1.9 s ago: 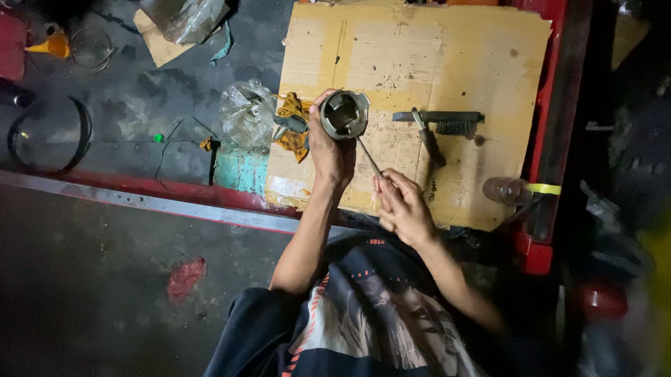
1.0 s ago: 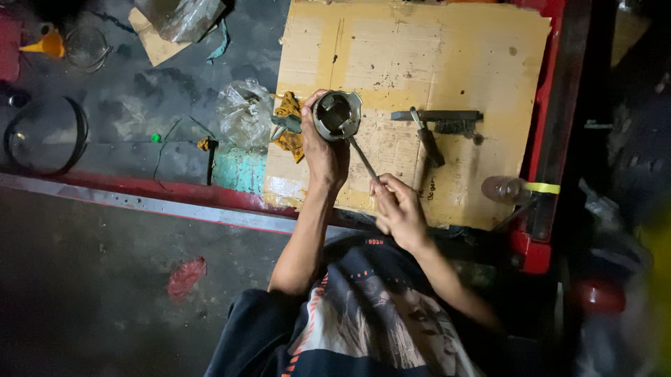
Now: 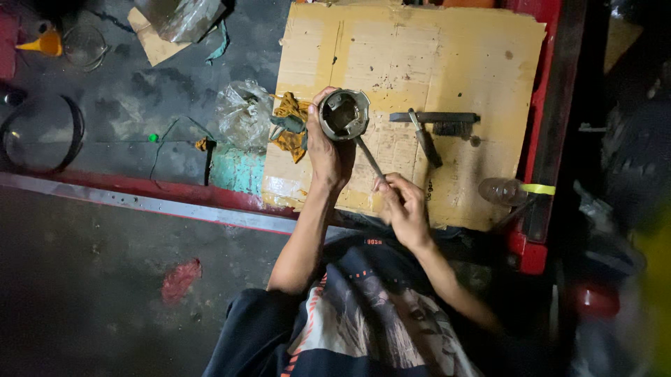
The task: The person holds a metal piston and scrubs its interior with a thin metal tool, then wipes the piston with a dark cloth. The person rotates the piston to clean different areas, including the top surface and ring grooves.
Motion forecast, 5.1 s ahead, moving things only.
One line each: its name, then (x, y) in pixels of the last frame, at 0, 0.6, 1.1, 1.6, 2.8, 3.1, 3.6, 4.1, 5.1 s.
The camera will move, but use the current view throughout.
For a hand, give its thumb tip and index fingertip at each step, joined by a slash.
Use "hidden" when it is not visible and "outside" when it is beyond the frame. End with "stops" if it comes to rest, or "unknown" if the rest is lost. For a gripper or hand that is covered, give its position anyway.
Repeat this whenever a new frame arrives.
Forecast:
metal piston: (344, 114) (348, 120) (353, 119) (351, 130) (364, 162) (361, 162) (362, 169) (364, 180) (372, 182)
thin metal brush tool: (371, 160) (373, 169) (397, 152) (400, 153) (396, 162) (394, 164) hidden hidden (403, 172)
left hand: (307, 106)/(334, 90) (312, 107)/(341, 93) (336, 119)/(336, 103) (369, 157)/(330, 114) (371, 185)/(379, 141) (372, 187)/(373, 135) (375, 191)/(377, 141) (372, 202)/(383, 155) (377, 194)/(393, 154)
right hand: (383, 186)/(375, 188) (382, 196)/(373, 198) (423, 160)/(425, 156) (438, 167)/(429, 159) (398, 187)/(393, 190) (416, 174)/(401, 164) (398, 177)/(395, 172) (400, 191)/(398, 175) (404, 187)/(399, 187)

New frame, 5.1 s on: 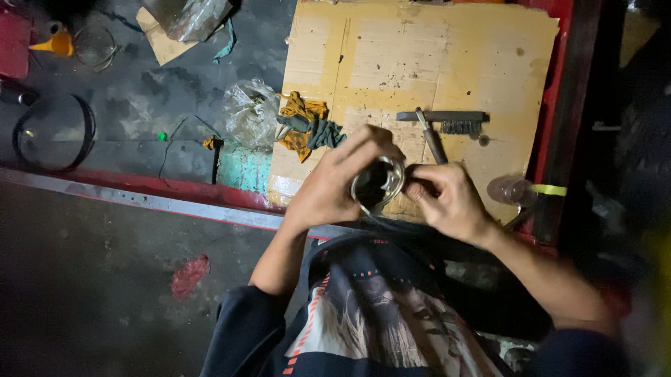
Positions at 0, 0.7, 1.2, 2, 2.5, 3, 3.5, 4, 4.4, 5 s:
metal piston: (379, 183) (380, 183) (379, 165) (370, 145) (379, 164) (383, 168) (369, 163) stops
thin metal brush tool: (410, 172) (413, 169) (406, 166) (429, 137) (420, 161) (427, 149) (434, 137) (453, 137) (453, 139) (450, 131)
left hand: (384, 195)/(399, 155) (376, 195)/(399, 156) (384, 188)/(397, 145) (392, 171)/(378, 126) (387, 177)/(380, 137) (380, 182)/(383, 139) (333, 165)/(393, 152) (332, 141)/(392, 145) (334, 140)/(394, 152) (332, 146)/(376, 138)
right hand: (411, 187)/(406, 187) (414, 188)/(405, 184) (404, 180)/(401, 182) (449, 139)/(435, 132) (423, 168)/(424, 158) (411, 156)/(408, 148) (436, 140)/(442, 134) (453, 149)/(457, 136) (451, 146)/(454, 137) (453, 138)/(459, 131)

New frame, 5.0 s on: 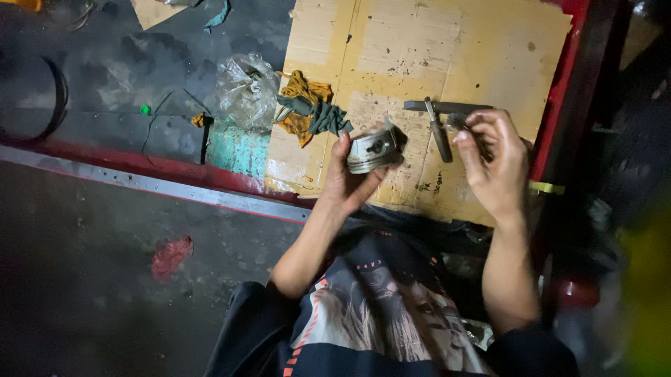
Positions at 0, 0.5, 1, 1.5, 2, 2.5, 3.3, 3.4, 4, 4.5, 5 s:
metal piston: (373, 150) (363, 142) (343, 141) (315, 145) (301, 131) (293, 141) (304, 146) (311, 149) (354, 154) (369, 148) (383, 141)
thin metal brush tool: (459, 125) (406, 129) (383, 125) (357, 109) (366, 123) stops
dark green cloth: (329, 117) (329, 117) (329, 117) (329, 117) (321, 114) (348, 120) (350, 128) (352, 131) (400, 167) (423, 166) (408, 151)
left hand: (338, 133)/(382, 127) (361, 139)/(360, 123) (364, 157)/(337, 121) (336, 158)/(313, 123) (323, 138)/(296, 109) (311, 147)/(286, 123) (321, 155)/(300, 129) (327, 158)/(307, 132) (350, 160)/(349, 133) (358, 158)/(360, 124) (377, 154)/(376, 115)
right hand: (463, 132)/(469, 126) (405, 136)/(410, 129) (391, 127)/(396, 120) (379, 117)/(383, 103) (337, 131)/(339, 100) (372, 117)/(376, 114) (369, 118)/(375, 122) (379, 118)/(388, 140) (417, 141)/(419, 148) (436, 179)/(427, 157) (386, 171)/(396, 161)

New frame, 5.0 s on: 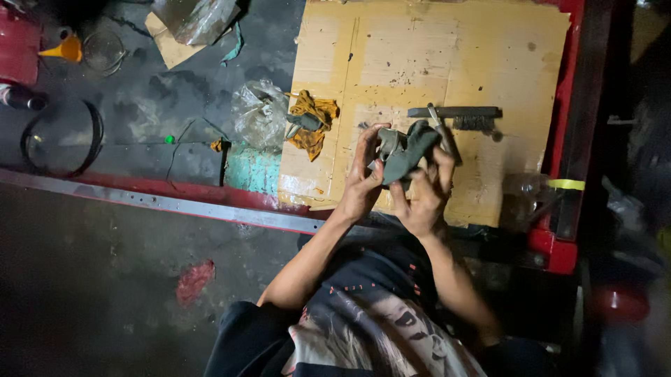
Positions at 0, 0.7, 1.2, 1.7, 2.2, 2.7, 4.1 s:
metal piston: (389, 148) (384, 159) (381, 154) (364, 150) (366, 151) (361, 150) (376, 156)
dark green cloth: (410, 150) (402, 134) (410, 137) (390, 133) (395, 115) (399, 132) (394, 180)
left hand: (384, 160)/(381, 124) (390, 182)/(382, 135) (386, 169)/(375, 128) (379, 163)/(362, 119) (380, 171)/(361, 126) (374, 165)/(351, 123) (371, 179)/(365, 128)
right hand: (395, 177)/(404, 166) (409, 157)/(408, 141) (400, 178)/(400, 148) (370, 188)/(391, 140) (382, 173)/(393, 130) (375, 188)/(394, 145) (407, 149)/(385, 143)

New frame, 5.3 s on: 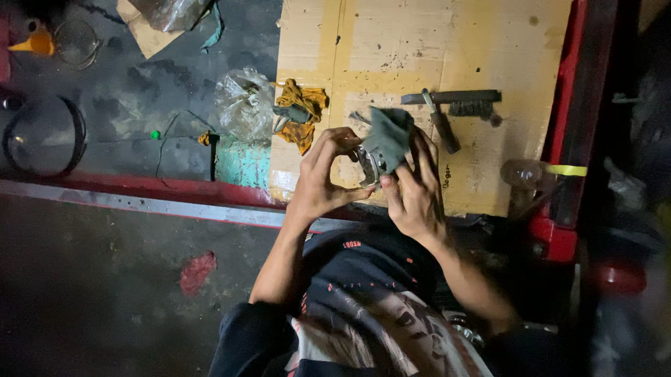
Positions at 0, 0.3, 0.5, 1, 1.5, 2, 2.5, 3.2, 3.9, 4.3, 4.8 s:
metal piston: (369, 163) (366, 162) (365, 163) (363, 155) (372, 177) (362, 159) (371, 171) (377, 147) (371, 127) (357, 135) (364, 153)
dark green cloth: (388, 136) (378, 141) (379, 149) (378, 142) (372, 153) (369, 137) (377, 145) (411, 158) (403, 149) (382, 128) (378, 141)
left hand: (371, 186)/(356, 143) (374, 180)/(355, 141) (374, 182)/(355, 140) (375, 183)/(352, 136) (378, 200)/(372, 165) (370, 183)/(349, 144) (360, 199)/(370, 163) (371, 179)/(359, 135) (367, 145)/(354, 130) (366, 158)/(342, 127) (375, 170)/(353, 140)
right hand: (384, 176)/(392, 158) (384, 183)/(387, 161) (378, 188)/(391, 187) (380, 182)/(378, 153) (379, 166)/(382, 146) (363, 187)/(375, 148) (382, 170)/(386, 139) (412, 114)/(380, 125) (385, 198)/(379, 160) (384, 178)/(379, 139) (386, 158)/(380, 145)

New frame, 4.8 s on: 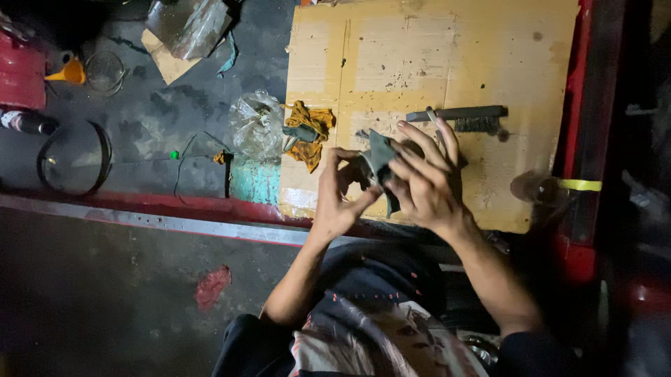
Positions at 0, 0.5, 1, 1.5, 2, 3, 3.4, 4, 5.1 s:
metal piston: (369, 171) (368, 163) (365, 163) (378, 175) (388, 185) (368, 169) (367, 176) (371, 175) (364, 171)
dark green cloth: (383, 159) (382, 139) (376, 147) (383, 146) (373, 145) (420, 154) (382, 165) (386, 164) (417, 156)
left hand: (380, 187)/(358, 158) (364, 176)/(346, 152) (372, 182)/(348, 158) (384, 196)/(360, 158) (390, 214)/(369, 165) (370, 184)/(349, 166) (374, 193)/(350, 168) (381, 197)/(357, 167) (343, 170)/(346, 165)
right hand: (390, 176)/(386, 163) (428, 207)/(400, 182) (381, 193)/(380, 152) (396, 189)/(392, 154) (413, 177)/(385, 130) (393, 188)/(389, 146) (386, 180)/(377, 141) (385, 171)/(392, 120) (415, 149)/(417, 133)

